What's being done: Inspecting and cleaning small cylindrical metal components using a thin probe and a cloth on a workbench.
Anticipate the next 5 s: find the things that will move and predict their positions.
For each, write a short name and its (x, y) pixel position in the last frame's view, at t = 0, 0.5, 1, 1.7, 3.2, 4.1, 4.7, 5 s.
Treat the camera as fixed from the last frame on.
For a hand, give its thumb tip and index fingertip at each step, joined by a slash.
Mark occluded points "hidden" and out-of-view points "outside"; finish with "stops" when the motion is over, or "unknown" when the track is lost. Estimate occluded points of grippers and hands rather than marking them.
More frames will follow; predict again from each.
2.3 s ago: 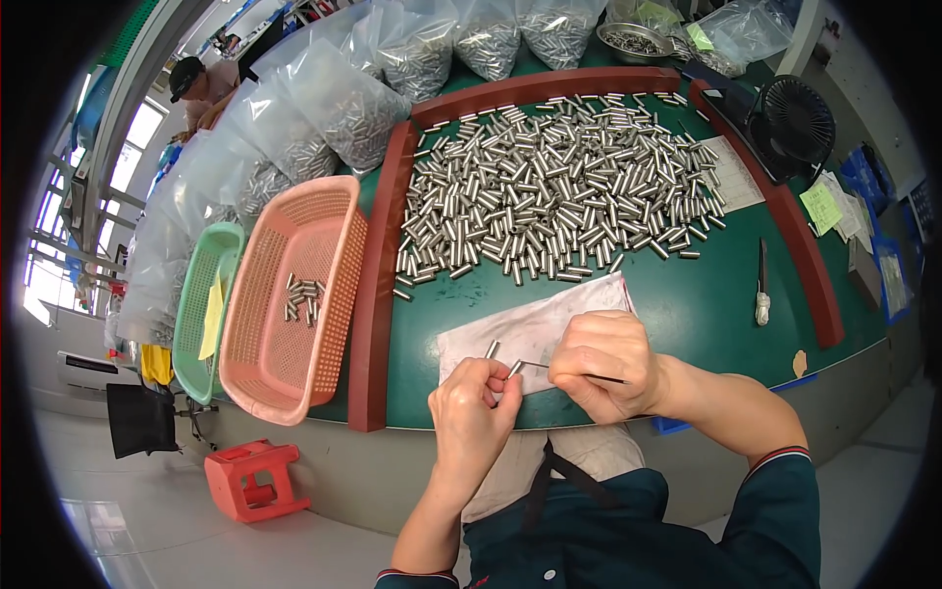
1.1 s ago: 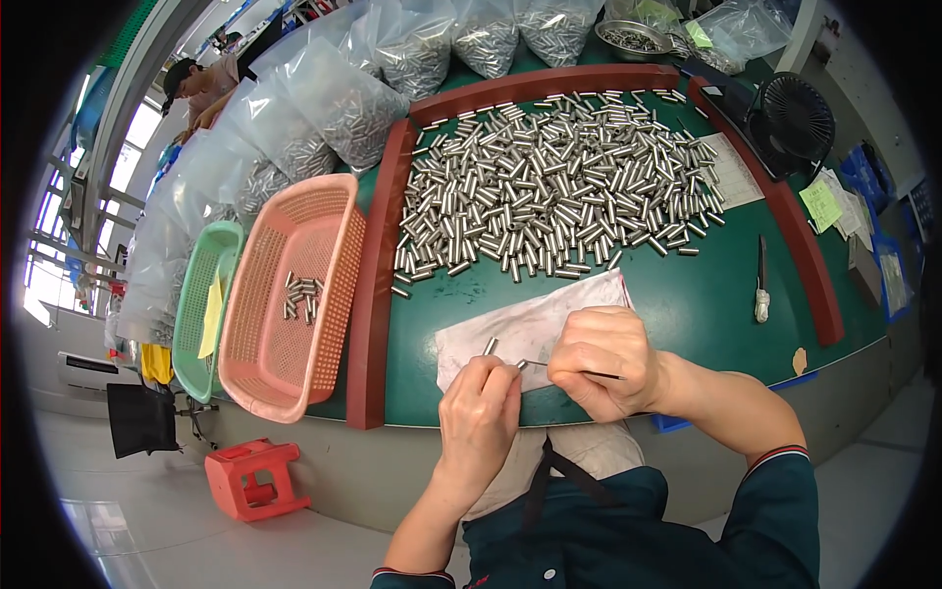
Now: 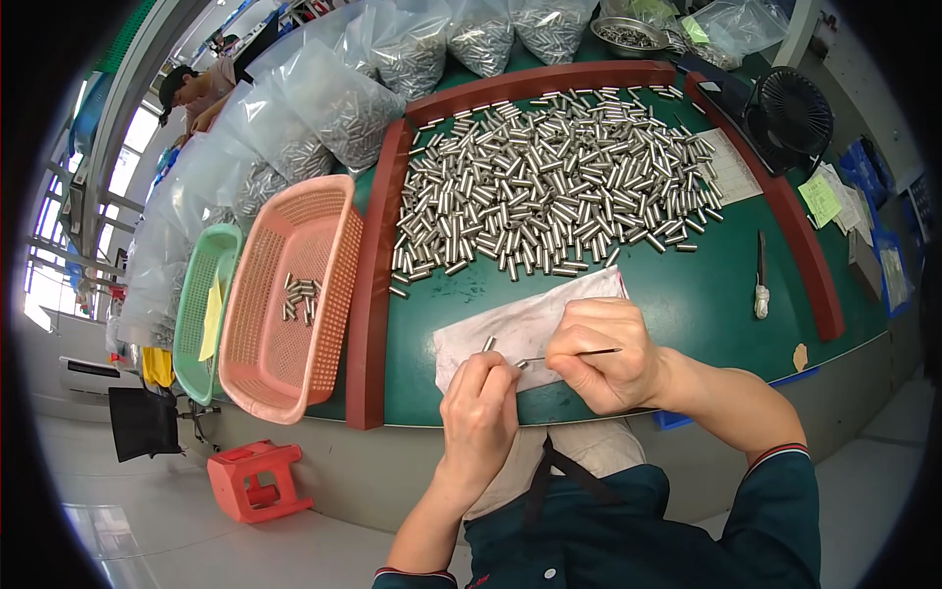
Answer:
thin dark metal probe: (573, 355) (564, 330) (588, 371) (579, 378) (577, 368) (577, 373) stops
small silver metal cylinder: (520, 367) (509, 368) (481, 365) stops
left hand: (507, 380)/(509, 376) (501, 378)/(501, 363) (471, 365)/(489, 346) stops
right hand: (543, 361)/(555, 361) (535, 342)/(551, 343) (563, 379)/(569, 370) (551, 393)/(559, 381) (550, 376)/(558, 369) (551, 386)/(560, 378) stops

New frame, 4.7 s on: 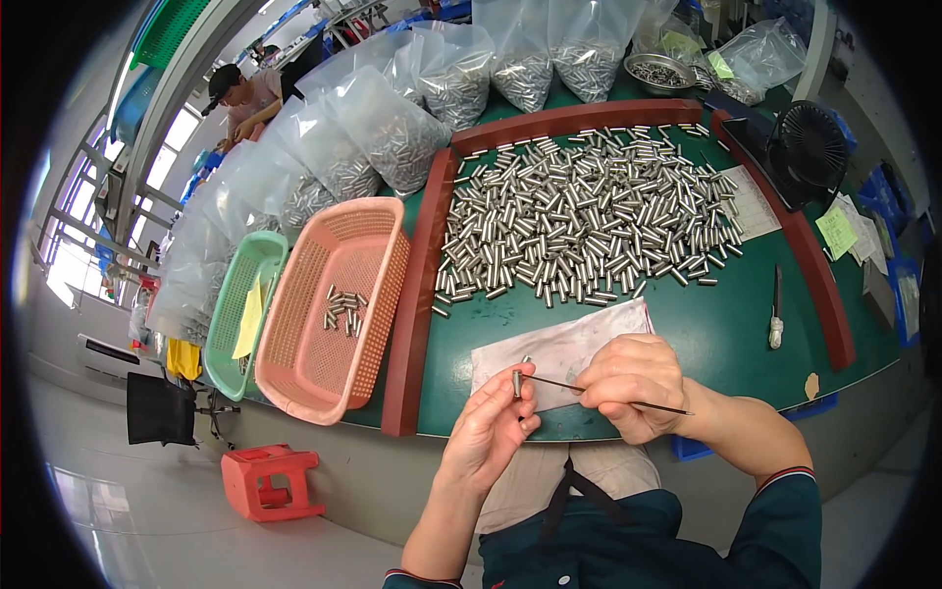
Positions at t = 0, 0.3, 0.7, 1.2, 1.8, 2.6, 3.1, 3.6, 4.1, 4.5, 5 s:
left hand: (503, 382)/(526, 366) (504, 383)/(526, 368) (502, 383)/(527, 365) (503, 382)/(527, 367) (505, 381)/(526, 367) (505, 384)/(528, 371) (505, 382)/(528, 367) (508, 382)/(528, 369) (513, 385)/(532, 372) (519, 389)/(536, 371) (525, 389)/(533, 370)

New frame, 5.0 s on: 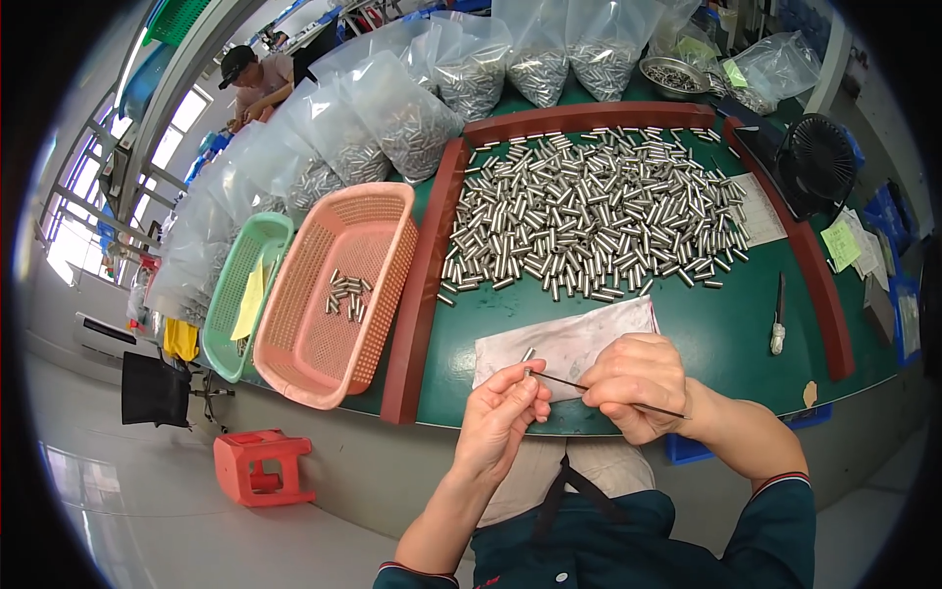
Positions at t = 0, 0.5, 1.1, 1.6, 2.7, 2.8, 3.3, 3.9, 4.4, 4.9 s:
thin dark metal probe: (609, 396) (590, 408) (592, 409) (611, 405) (610, 417) (610, 417) (611, 415) (612, 397) (613, 388) (613, 386)
left hand: (528, 381)/(537, 363) (538, 381)/(538, 358) (538, 380)/(539, 356) (541, 380)/(538, 357) (541, 382)/(534, 366) (541, 382)/(534, 366) (544, 384)/(535, 366) (550, 387)/(533, 358) (541, 381)/(536, 361) (531, 379)/(534, 362)
right hand: (584, 403)/(590, 395) (579, 430)/(587, 415) (584, 432)/(583, 415) (588, 423)/(592, 408) (592, 433)/(591, 417) (592, 434)/(592, 417) (592, 428)/(593, 414) (594, 406)/(596, 398) (595, 395)/(599, 392) (591, 391)/(596, 387)

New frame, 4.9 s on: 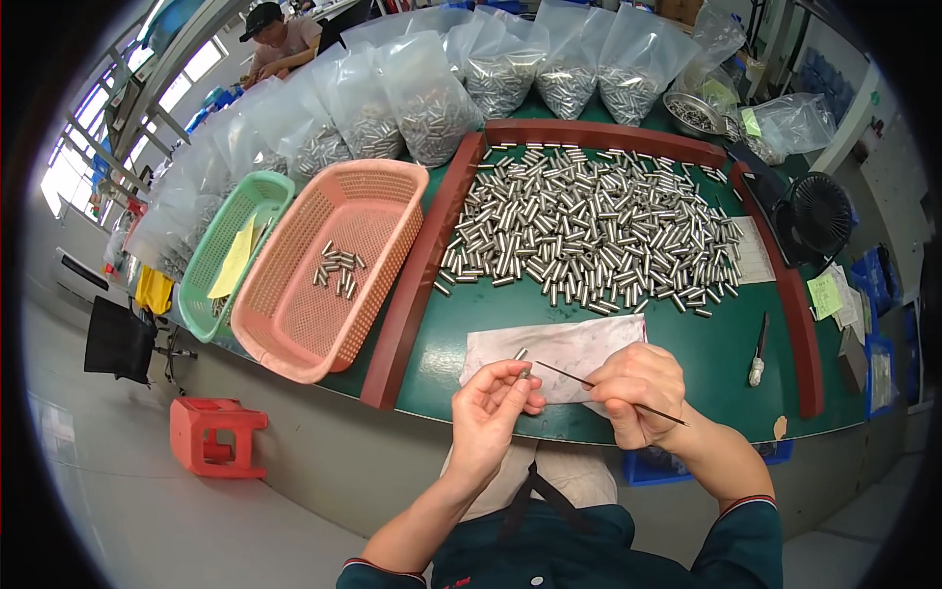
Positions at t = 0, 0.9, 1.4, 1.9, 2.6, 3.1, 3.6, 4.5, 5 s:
thin dark metal probe: (611, 393) (617, 392) (598, 368) stops
small silver metal cylinder: (524, 375) (510, 374) (495, 345) (486, 343) (506, 354) (509, 355) (529, 360) (500, 340) (501, 343)
small silver metal cylinder: (520, 355) (520, 355) (520, 355) (520, 355) (520, 355) (523, 358) (541, 362) (514, 342) (513, 343)
left hand: (522, 380)/(525, 364) (508, 383)/(506, 364) (489, 354)/(492, 342) (477, 346)/(476, 341) (506, 366)/(503, 357) (509, 366)/(505, 358) (509, 378)/(523, 363) (496, 339)/(510, 339) (496, 339)/(515, 337)
right hand: (589, 396)/(594, 393) (592, 396)/(600, 391) (574, 367)/(587, 370) stops

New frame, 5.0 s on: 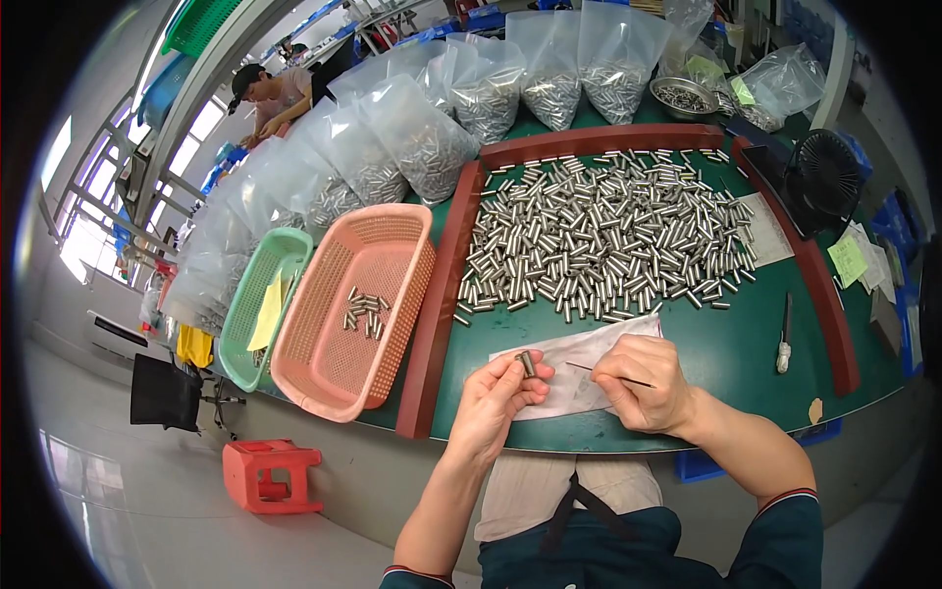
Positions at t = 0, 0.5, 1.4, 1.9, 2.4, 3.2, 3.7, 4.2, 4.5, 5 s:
thin dark metal probe: (609, 374) (614, 370) (623, 364) (626, 358) (631, 350) (540, 499) (505, 494) (496, 497) (500, 506) (484, 498)
small silver metal cylinder: (521, 364) (524, 358) (449, 468) (450, 471) (453, 471) (452, 430) (438, 449) (428, 455) (418, 457) (416, 459)
small silver metal cylinder: (528, 364) (529, 358) (450, 474) (451, 477) (453, 478) (456, 437) (442, 456) (432, 460) (421, 461) (418, 463)
left hand: (515, 361)/(535, 356) (517, 359)/(533, 352) (431, 466)/(442, 462) (434, 471)/(445, 459) (440, 472)/(449, 459) (435, 429)/(438, 421) (421, 452)/(427, 443) (416, 461)/(422, 450) (409, 460)/(409, 451) (408, 465)/(409, 455)

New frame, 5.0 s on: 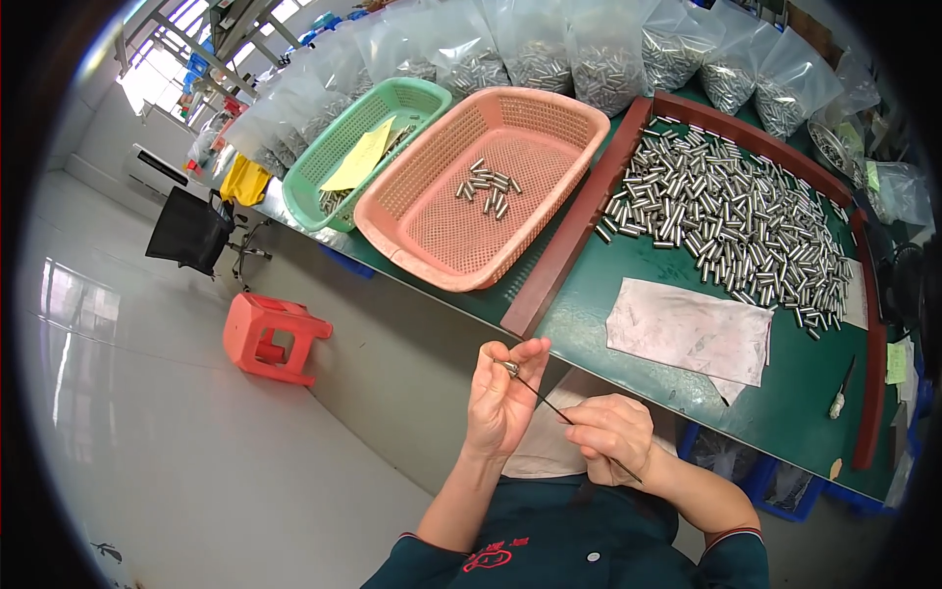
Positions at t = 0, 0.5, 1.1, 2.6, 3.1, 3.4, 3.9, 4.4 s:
thin dark metal probe: (578, 430) (582, 431) (584, 409) (579, 422) (604, 372) (636, 367) (712, 346) (758, 309)
small silver metal cylinder: (506, 364) (505, 363) (510, 362) (493, 380) (511, 381) (596, 382) (674, 358) (656, 325)
small silver metal cylinder: (509, 370) (508, 368) (511, 368) (496, 386) (514, 388) (597, 389) (672, 363) (649, 325)
left hand: (495, 368)/(499, 357) (488, 362)/(494, 353) (495, 362)/(501, 355) (485, 382)/(491, 373) (494, 379)/(502, 372) (579, 384)/(592, 369) (664, 365)/(672, 348) (653, 336)/(659, 322)
right hand: (563, 446)/(566, 433) (564, 441)/(567, 427) (568, 417)/(570, 414) (561, 423)/(563, 421) (579, 413)/(588, 400) (587, 406)/(613, 381) (685, 370)/(697, 360) (743, 318)/(743, 292)

